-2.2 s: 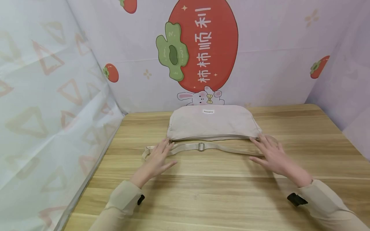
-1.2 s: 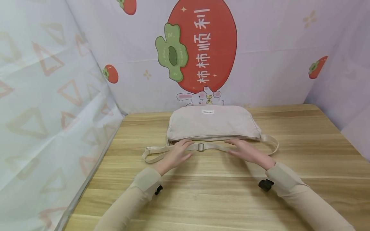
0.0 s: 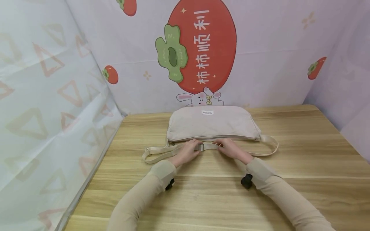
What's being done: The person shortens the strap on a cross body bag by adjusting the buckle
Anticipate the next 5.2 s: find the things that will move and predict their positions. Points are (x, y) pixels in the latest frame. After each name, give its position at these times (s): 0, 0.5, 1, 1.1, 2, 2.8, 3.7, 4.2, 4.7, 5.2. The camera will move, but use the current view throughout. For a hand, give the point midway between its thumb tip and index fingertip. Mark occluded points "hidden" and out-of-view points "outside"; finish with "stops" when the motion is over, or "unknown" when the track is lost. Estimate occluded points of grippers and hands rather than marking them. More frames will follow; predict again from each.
left hand: (202, 148) (203, 150) (203, 149) (203, 149) (204, 150) (207, 148) (206, 148) (207, 148) (210, 150) (206, 148)
right hand: (216, 146) (215, 146) (215, 146) (215, 145) (218, 145) (212, 150) (216, 154) stops

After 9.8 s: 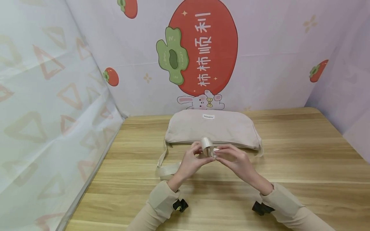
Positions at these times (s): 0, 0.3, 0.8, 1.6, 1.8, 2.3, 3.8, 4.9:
left hand: (213, 153) (215, 156) (213, 158) (202, 158) (198, 159) (190, 159) (182, 157) (218, 150)
right hand: (217, 158) (217, 159) (219, 159) (225, 157) (226, 157) (228, 158) (230, 157) (221, 153)

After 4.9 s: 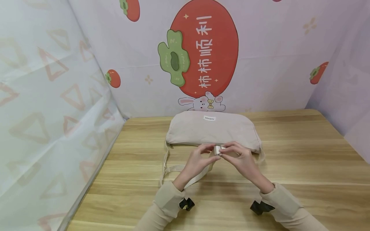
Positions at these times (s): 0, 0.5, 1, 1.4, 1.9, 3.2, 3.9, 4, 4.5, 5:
left hand: (219, 151) (217, 150) (210, 147) (208, 145) (207, 143) (208, 141) (211, 144) (213, 146) (215, 149) (213, 146)
right hand: (222, 154) (222, 153) (228, 152) (228, 150) (228, 152) (232, 147) (226, 147) stops

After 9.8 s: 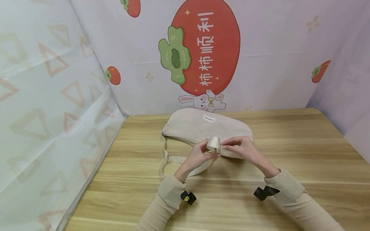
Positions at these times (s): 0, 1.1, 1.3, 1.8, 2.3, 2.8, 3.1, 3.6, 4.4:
left hand: (219, 149) (218, 149) (219, 150) (221, 151) (223, 153) (216, 151) (212, 152) (203, 152) (190, 153)
right hand: (223, 146) (227, 146) (226, 147) (224, 147) (224, 147) (228, 147) (230, 147) stops

